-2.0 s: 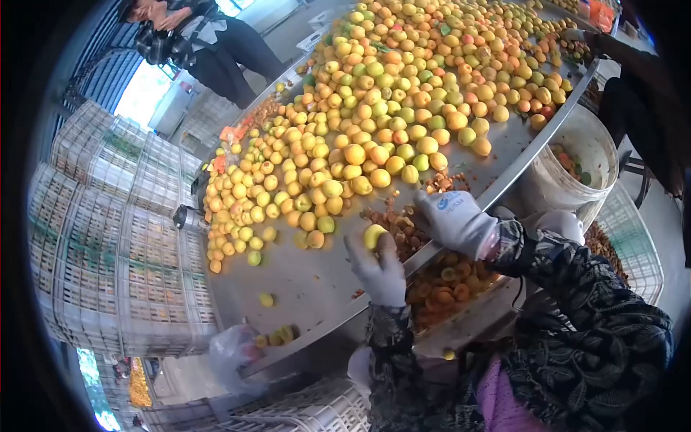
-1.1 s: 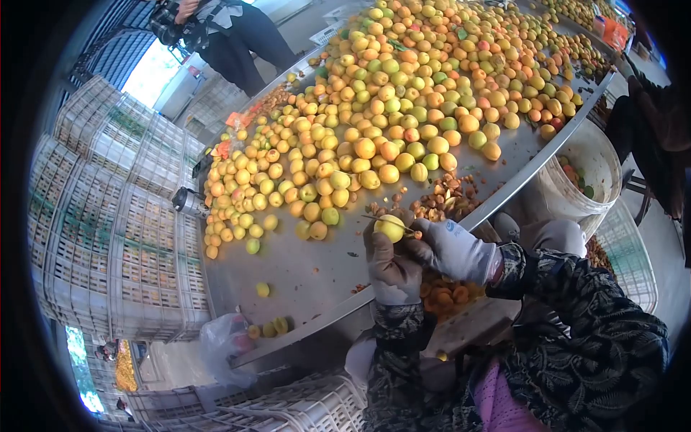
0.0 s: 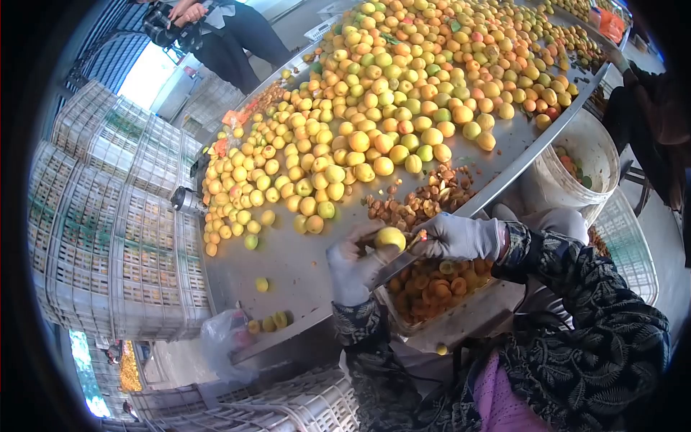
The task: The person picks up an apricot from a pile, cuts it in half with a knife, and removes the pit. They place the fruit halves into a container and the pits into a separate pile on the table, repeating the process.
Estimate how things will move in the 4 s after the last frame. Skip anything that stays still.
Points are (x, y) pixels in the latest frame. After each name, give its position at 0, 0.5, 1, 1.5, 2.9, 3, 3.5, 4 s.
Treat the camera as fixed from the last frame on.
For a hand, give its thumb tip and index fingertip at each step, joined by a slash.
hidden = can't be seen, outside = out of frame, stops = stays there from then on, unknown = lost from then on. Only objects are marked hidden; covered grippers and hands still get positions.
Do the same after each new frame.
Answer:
curved knife with red handle: (417, 237) (424, 235) (422, 236) (411, 182) (429, 178) (434, 155) (389, 160) (366, 160)
yellow apricot: (390, 240) (394, 243) (388, 245) (417, 215) (420, 234) (407, 237) (404, 241) (402, 244)
left hand: (398, 248)/(385, 226) (395, 246)/(392, 226) (410, 253)/(397, 227) (429, 220)/(402, 199) (403, 226)/(407, 220) (412, 230)/(410, 218) (386, 217)/(391, 211) (392, 221)/(394, 218)
right hand: (416, 251)/(419, 252) (424, 249)/(430, 257) (423, 249)/(428, 251) (415, 193)/(405, 196) (414, 189)/(409, 189) (413, 170)/(406, 179) (365, 175)/(367, 184) (351, 179)/(362, 196)

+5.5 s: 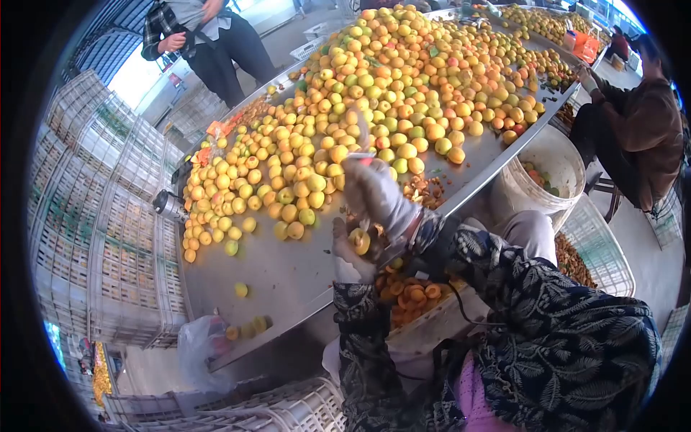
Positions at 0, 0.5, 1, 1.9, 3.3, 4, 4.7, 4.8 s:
curved knife with red handle: (365, 152) (391, 140) (383, 166) (359, 223) (367, 234) (376, 239) (397, 249) (396, 246)
yellow-green apricot: (390, 174) (390, 174) (381, 177) (348, 238) (331, 233) (345, 237) (365, 251) (364, 244)
left hand: (359, 229)/(365, 223) (354, 219)/(352, 214) (375, 222)/(383, 217) (325, 232)/(348, 222) (307, 241)/(326, 219) (334, 246)/(335, 223) (374, 258)/(362, 231) (365, 252)/(360, 227)
right hand: (347, 167)/(349, 183) (383, 154)/(385, 156) (382, 184)/(383, 172) (361, 234)/(358, 235) (363, 248)/(356, 236) (374, 250)/(376, 247) (398, 257)/(393, 253) (397, 257)/(390, 255)

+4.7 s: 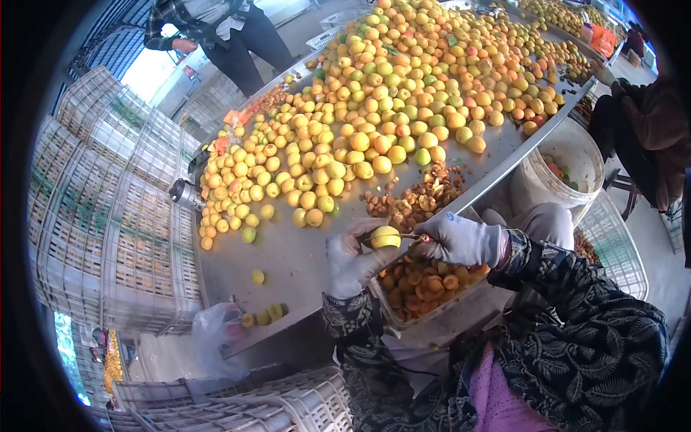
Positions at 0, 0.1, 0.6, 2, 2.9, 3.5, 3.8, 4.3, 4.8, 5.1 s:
curved knife with red handle: (418, 238) (417, 234) (421, 236) (401, 200) (427, 162) (428, 160) (418, 141) (361, 208) (406, 143) (415, 152)
yellow-green apricot: (385, 239) (385, 231) (387, 238) hidden (407, 232) (407, 234) (406, 231) (409, 229) (413, 228) (410, 233)
left hand: (394, 245)/(383, 219) (386, 240)/(381, 214) (403, 246)/(395, 228) (383, 222)/(392, 210) (390, 234)/(413, 230) (408, 230)/(408, 220) (403, 221)/(410, 213) (401, 230)/(401, 215) (413, 224)/(416, 211) (405, 221)/(409, 210)
right hand: (419, 246)/(414, 242) (418, 245)/(411, 244) (421, 247)/(417, 249) (388, 212)/(401, 213) (411, 179)/(414, 200) (412, 170)/(411, 184) (394, 153)/(393, 170) (355, 228)/(360, 226) (384, 153)/(379, 161) (391, 158)/(389, 169)

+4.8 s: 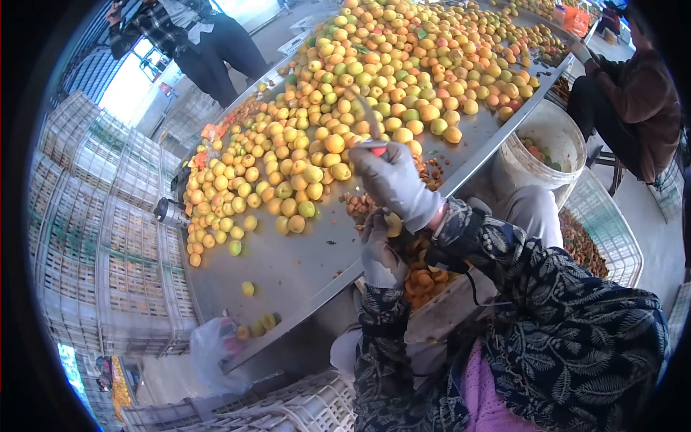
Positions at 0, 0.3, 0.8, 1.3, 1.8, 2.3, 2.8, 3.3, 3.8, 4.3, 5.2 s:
curved knife with red handle: (376, 140) (386, 148) (351, 195) (372, 152) (332, 209) (371, 150) (338, 222) (361, 168) (375, 155) (350, 165) (357, 201)
yellow-green apricot: (392, 225) (390, 230) (383, 234) (376, 238) (376, 236) (377, 235) (377, 240) (378, 245) (379, 236) (384, 243) hidden
left hand: (392, 221)/(394, 208) (383, 219)/(387, 207) (366, 228)/(374, 216) (386, 223)/(372, 211) (365, 225)/(364, 215) (389, 224)/(370, 212) (380, 226)/(368, 215) (392, 232)/(371, 222) (394, 230)/(378, 213) (393, 231)/(376, 221) (339, 216)/(360, 207)
right hand: (355, 153)/(350, 161) (361, 157)/(361, 168) (334, 208)/(337, 210) (350, 166)/(351, 178) (322, 220)/(331, 222) (350, 171)/(354, 183) (328, 232)/(338, 228) (342, 187)/(348, 199) (353, 172)/(356, 188) (335, 185)/(344, 196) (351, 226)/(353, 212)

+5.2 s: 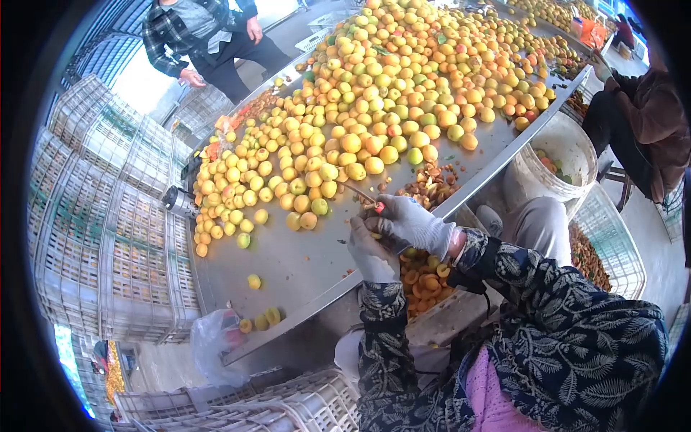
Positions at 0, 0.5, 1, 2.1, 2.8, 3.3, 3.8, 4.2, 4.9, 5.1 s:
curved knife with red handle: (374, 202) (388, 202) (403, 176) (383, 153) (403, 136) (400, 179) (392, 201) (400, 192) (409, 196) (413, 193)
yellow-green apricot: hidden hidden (374, 223) hidden (372, 213) (381, 219) (376, 211) (387, 212) (394, 221) (397, 220)
left hand: (355, 216)/(376, 208) (371, 213)/(384, 208) (366, 217)/(379, 206) (369, 212)/(384, 214) (362, 210)/(371, 199) (370, 210)/(372, 208) (385, 215)/(375, 193) (395, 221)/(384, 193) (407, 227)/(391, 208) (408, 225)/(394, 207)
right hand: (366, 226)/(368, 213) (382, 215)/(385, 209) (389, 188)/(384, 193) (361, 170)/(362, 181) (387, 148)/(386, 157) (390, 197)/(386, 192) (392, 213)/(386, 198) (393, 212)/(393, 201) (404, 221)/(398, 208) (405, 215)/(397, 200)

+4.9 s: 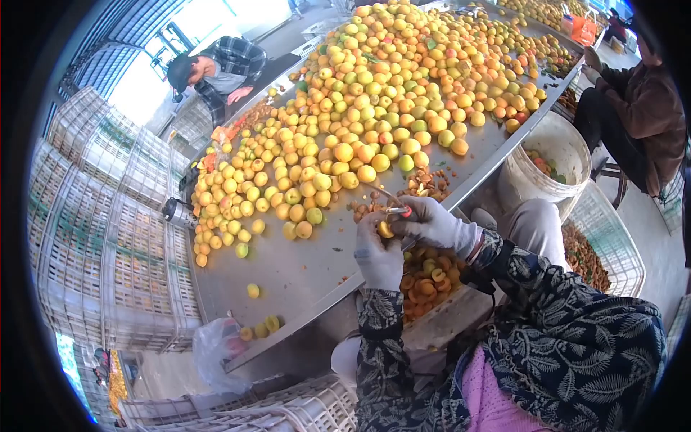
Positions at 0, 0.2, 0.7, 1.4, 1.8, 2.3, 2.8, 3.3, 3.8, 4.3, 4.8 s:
curved knife with red handle: (398, 204) (402, 201) (415, 186) (403, 149) (383, 191) (386, 205) (376, 207) (381, 223) (387, 226) (401, 245) (410, 236)
yellow-green apricot: (385, 229) (388, 228) (409, 242) hidden hidden hidden hidden hidden hidden hidden hidden
orange apricot: (420, 159) (420, 159) (420, 159) (398, 172) (365, 216) (371, 221) (360, 226) (355, 218) (365, 220) (373, 246) (383, 237)
left hand: (398, 234)/(382, 216) (399, 232)/(384, 215) (413, 246)/(406, 229) (390, 221)/(384, 212) (360, 223)/(357, 206) (369, 227)/(368, 209) (363, 229)/(353, 217) (341, 230)/(357, 209) (358, 227)/(362, 212) (382, 257)/(370, 227) (377, 241)/(380, 224)
right hand: (394, 228)/(389, 216) (394, 223)/(387, 209) (406, 198)/(404, 197) (400, 166)/(405, 171) (383, 206)/(384, 215) (385, 214)/(379, 222) (377, 219)/(385, 212) (383, 239)/(376, 217) (388, 239)/(379, 219) (406, 256)/(400, 246) (412, 247)/(401, 242)

